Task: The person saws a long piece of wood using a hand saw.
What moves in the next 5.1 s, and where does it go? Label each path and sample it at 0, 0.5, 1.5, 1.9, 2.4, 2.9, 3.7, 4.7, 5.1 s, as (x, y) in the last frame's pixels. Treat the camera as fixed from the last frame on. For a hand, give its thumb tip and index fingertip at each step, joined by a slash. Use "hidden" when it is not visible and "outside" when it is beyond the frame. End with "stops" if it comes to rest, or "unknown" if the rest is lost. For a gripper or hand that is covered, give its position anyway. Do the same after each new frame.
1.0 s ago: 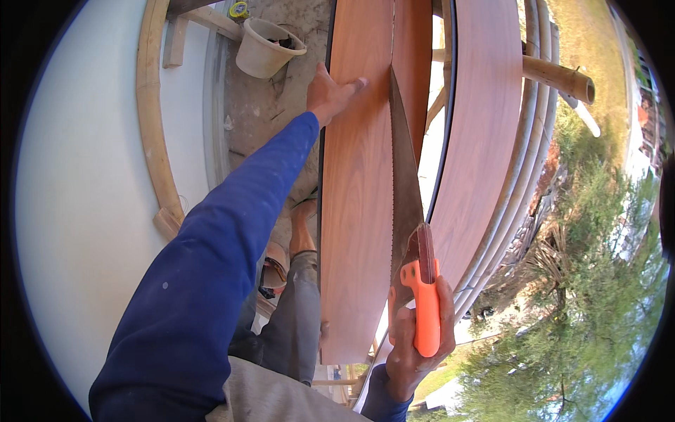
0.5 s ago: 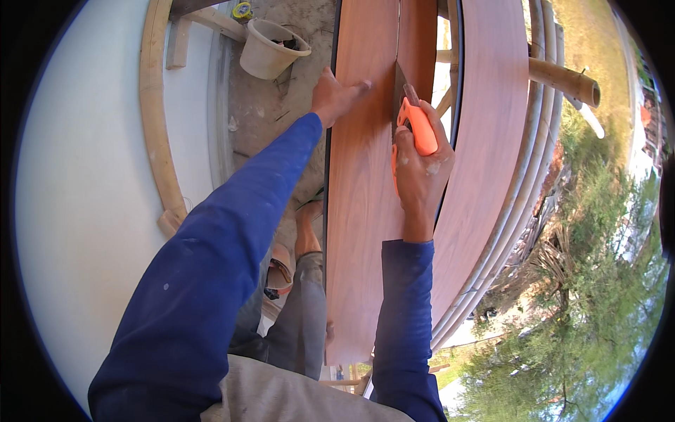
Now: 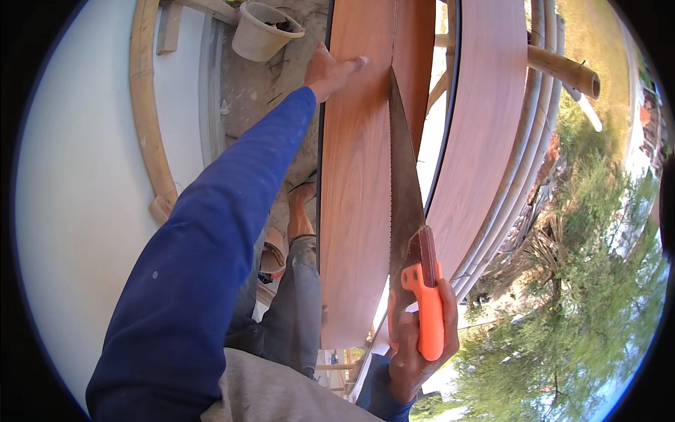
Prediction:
hand saw with orange handle: (411, 241) (413, 124) (428, 215) (415, 168) (415, 91) (415, 183) (412, 230) (413, 177) (408, 198)
left hand: (364, 61)/(326, 48) (360, 79)/(326, 65) (369, 56)/(326, 39) (365, 55)/(326, 40) (370, 57)/(325, 36) (368, 57)/(328, 41) (363, 82)/(325, 66) (364, 67)/(342, 50) (362, 70)/(324, 51)
right hand: (408, 315)/(438, 280) (415, 133)/(424, 108) (432, 301)/(461, 260) (420, 232)/(446, 192) (414, 123)/(426, 96) (416, 241)/(438, 204) (410, 299)/(437, 265) (416, 223)/(440, 188) (411, 257)/(432, 224)

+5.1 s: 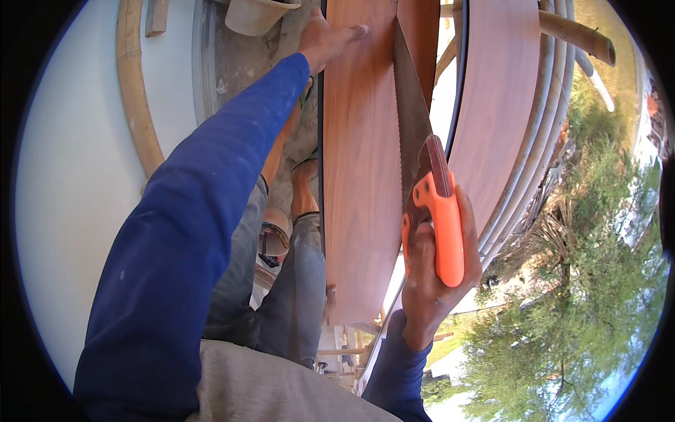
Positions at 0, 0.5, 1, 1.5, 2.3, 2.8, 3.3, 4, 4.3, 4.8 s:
hand saw with orange handle: (423, 160) (423, 140) (418, 160) (415, 67) (415, 137) (410, 67) (414, 223) (406, 110) (411, 81) (409, 236)
long reddish-brown wood plank: (377, 118) (376, 116) (378, 115) (379, 109) (378, 110) (381, 104) (381, 112) (377, 116) stops
left hand: (366, 31)/(325, 16) (366, 30)/(320, 14) (367, 20)/(334, 8) (370, 58)/(328, 37) (368, 48)/(324, 29) (373, 37)/(327, 15) (371, 38)/(322, 18) (356, 84)/(332, 71) (357, 56)/(330, 47) (357, 44)/(333, 38)
right hand: (429, 232)/(453, 192) (427, 200)/(453, 161) (422, 228)/(452, 190) (413, 90)/(427, 65) (424, 186)/(445, 147) (403, 96)/(423, 67) (408, 309)/(446, 268) (409, 147)/(429, 118) (407, 98)/(420, 72) (402, 326)/(438, 287)

